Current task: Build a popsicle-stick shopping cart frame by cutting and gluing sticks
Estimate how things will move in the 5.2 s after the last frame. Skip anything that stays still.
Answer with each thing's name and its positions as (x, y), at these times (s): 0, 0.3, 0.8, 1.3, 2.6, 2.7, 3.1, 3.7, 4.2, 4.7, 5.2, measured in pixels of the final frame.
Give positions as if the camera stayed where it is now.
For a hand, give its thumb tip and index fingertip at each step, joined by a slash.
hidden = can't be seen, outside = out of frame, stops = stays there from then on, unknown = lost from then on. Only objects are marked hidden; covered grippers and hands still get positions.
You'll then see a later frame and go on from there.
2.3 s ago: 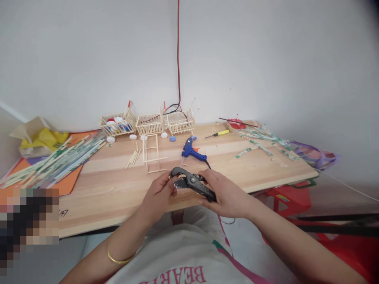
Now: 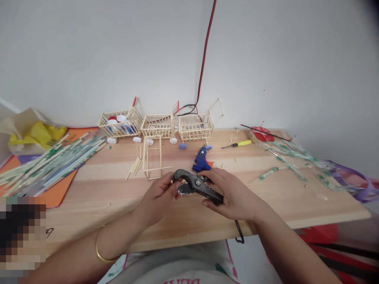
black cutting shears: (199, 185) (198, 186) (196, 186) (195, 185) (210, 174) (206, 181) (199, 190) (197, 189) (197, 191) (196, 190) (209, 172)
short wooden stick: (178, 182) (175, 184) (175, 183) (175, 182) (180, 184) (180, 184) (178, 188) (173, 188) (174, 189) (172, 190) (179, 187)
left hand: (184, 181)/(185, 187) (182, 184)/(184, 189) (180, 183)/(181, 190) (179, 183)/(181, 188) (182, 187)/(182, 190) (183, 187)/(182, 191) (184, 189)/(180, 191) (182, 189)/(178, 192) (182, 192)/(179, 193) (180, 191)/(177, 194) (182, 190)/(180, 191)
right hand: (207, 202)/(198, 178) (205, 203)/(196, 178) (205, 204)/(196, 179) (204, 203)/(196, 178) (208, 197)/(209, 188) (209, 202)/(207, 186) (207, 210)/(203, 189) (205, 205)/(205, 192) (203, 210)/(202, 191) (202, 206)/(204, 192) (205, 199)/(209, 193)

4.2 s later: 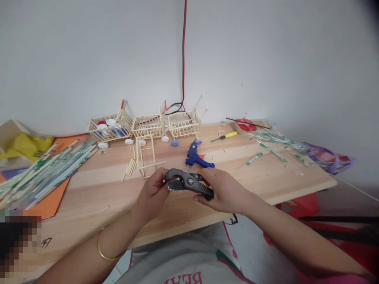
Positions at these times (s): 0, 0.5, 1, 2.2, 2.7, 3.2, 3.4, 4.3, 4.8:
black cutting shears: (191, 182) (190, 182) (200, 164) (202, 165) (237, 159) stops
short wooden stick: (169, 181) (167, 183) (173, 179) (180, 188) (178, 184) (173, 193) (173, 168) (144, 138) (147, 139)
left hand: (176, 182)/(173, 184) (174, 182)/(172, 185) (176, 181)/(174, 183) (183, 191)/(184, 192) (182, 188)/(180, 188) (171, 194)/(166, 196) (142, 186)/(144, 190) (136, 138)/(139, 142) (140, 140)/(142, 144)
right hand: (198, 197)/(195, 181) (196, 194)/(197, 181) (198, 187)/(201, 181) (204, 183)/(205, 168) (231, 167)/(239, 150) (181, 188)/(181, 191) (182, 166)/(181, 169) (152, 134)/(153, 137) (151, 136)/(153, 144)

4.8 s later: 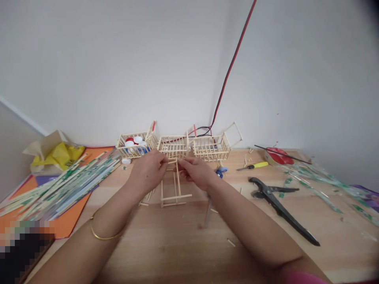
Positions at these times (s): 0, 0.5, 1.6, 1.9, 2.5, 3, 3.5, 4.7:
blue hot glue gun: (220, 173) (220, 173) (220, 173) (220, 173) (220, 173) (220, 173) (217, 184) (214, 173)
left hand: (166, 163)/(167, 167) (159, 160)/(162, 161) (165, 162)/(160, 162) (166, 162)/(159, 163) (167, 162)/(158, 164) (167, 163)/(158, 166) (169, 165)/(160, 167) (172, 167)/(162, 168)
right hand: (177, 159)/(178, 169) (173, 162)/(176, 167) (174, 160)/(176, 165) (174, 160)/(177, 165) (173, 160)/(177, 166) (182, 160)/(185, 170) (231, 198)/(228, 179) (207, 178)/(204, 177)

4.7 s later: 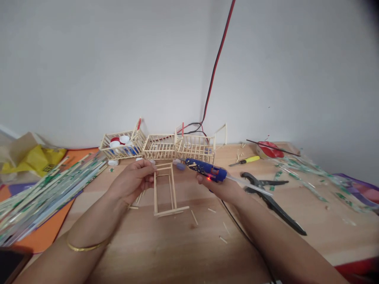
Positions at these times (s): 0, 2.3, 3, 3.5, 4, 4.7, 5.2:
blue hot glue gun: (207, 170) (202, 171) (201, 171) (201, 171) (205, 168) (183, 170) (184, 171)
left hand: (161, 169)/(151, 170) (159, 168)/(160, 172) (158, 168)/(160, 172) (158, 168)/(159, 172) (155, 167)/(158, 171) stops
right hand: (198, 177)/(195, 176) (196, 178)/(192, 176) (194, 180)/(190, 175) (194, 180)/(191, 175) (197, 177)/(192, 169) (176, 178)/(176, 174) (176, 179)/(175, 173)

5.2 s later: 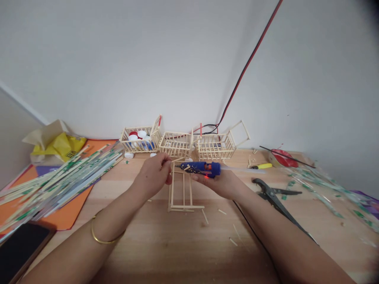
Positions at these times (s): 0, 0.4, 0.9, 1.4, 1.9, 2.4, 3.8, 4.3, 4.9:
blue hot glue gun: (201, 169) (227, 179) (219, 199) stops
short wooden stick: (177, 159) (175, 157) (184, 163) (181, 162) (179, 163) (179, 163) (185, 162) stops
left hand: (169, 163)/(172, 168) (167, 159)/(169, 162) (176, 163)/(178, 167) (174, 160)/(177, 162) (172, 162)/(172, 165) (175, 163)/(175, 167) (181, 163)/(182, 167) stops
right hand: (193, 176)/(190, 171) (217, 192)/(223, 183) (221, 172)/(216, 174) (192, 164)/(190, 167) (190, 165)/(189, 168) (189, 165)/(188, 169) (187, 173)/(192, 179) stops

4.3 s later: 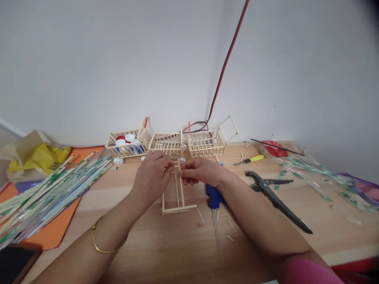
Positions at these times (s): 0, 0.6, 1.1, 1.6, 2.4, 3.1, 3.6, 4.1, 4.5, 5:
short wooden stick: (175, 163) (175, 164) (169, 162) (169, 162) (169, 162) (166, 165) (166, 166) (166, 165) (167, 165) (170, 163)
left hand: (171, 166)/(173, 170) (172, 166)/(173, 170) (157, 160)/(158, 163) (158, 164)/(159, 168) (159, 162)/(156, 167) (167, 168)/(159, 164) (168, 171)/(160, 166) stops
right hand: (178, 174)/(183, 180) (178, 174)/(183, 181) (178, 173)/(184, 181) (178, 173)/(185, 181) (179, 168)/(184, 177) (171, 166)/(169, 169) (172, 166)/(169, 170) (171, 166)/(170, 171) (171, 166)/(170, 171) (182, 156)/(176, 158)

